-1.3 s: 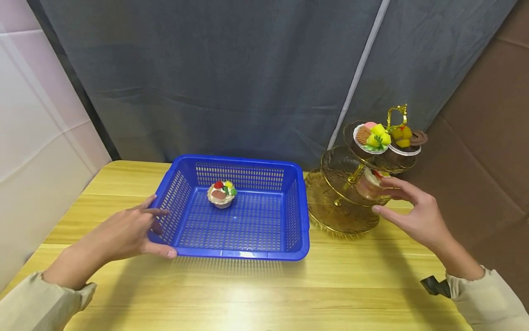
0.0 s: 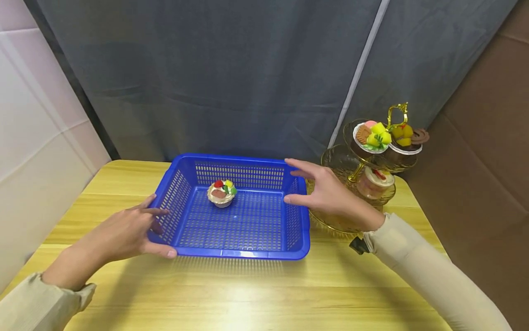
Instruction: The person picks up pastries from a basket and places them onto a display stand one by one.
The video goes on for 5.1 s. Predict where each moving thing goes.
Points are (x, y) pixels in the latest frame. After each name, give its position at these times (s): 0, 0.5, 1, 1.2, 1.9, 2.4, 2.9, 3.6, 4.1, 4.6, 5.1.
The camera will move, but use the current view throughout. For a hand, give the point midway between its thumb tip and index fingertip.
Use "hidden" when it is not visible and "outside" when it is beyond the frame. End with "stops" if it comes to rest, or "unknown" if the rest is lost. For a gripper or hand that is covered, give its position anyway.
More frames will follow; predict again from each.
cream fruit tart with strawberry: (222, 193) (222, 193) (222, 193) (222, 193) (222, 193) (222, 191) (221, 192) (218, 185) (228, 177) (258, 170) (291, 170)
right hand: (274, 180) (244, 169) (223, 168) (218, 173) (211, 189) (210, 191) (210, 193) (206, 187) (215, 179) (244, 172) (277, 172)

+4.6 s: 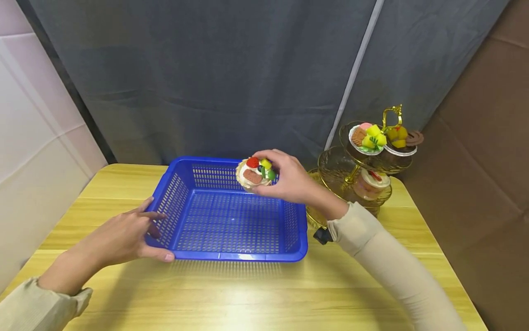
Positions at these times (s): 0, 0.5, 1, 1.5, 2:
cream fruit tart with strawberry: (255, 173) (288, 173) (324, 174) (333, 180) hidden
right hand: (241, 175) (274, 174) (310, 174) (319, 179) unknown

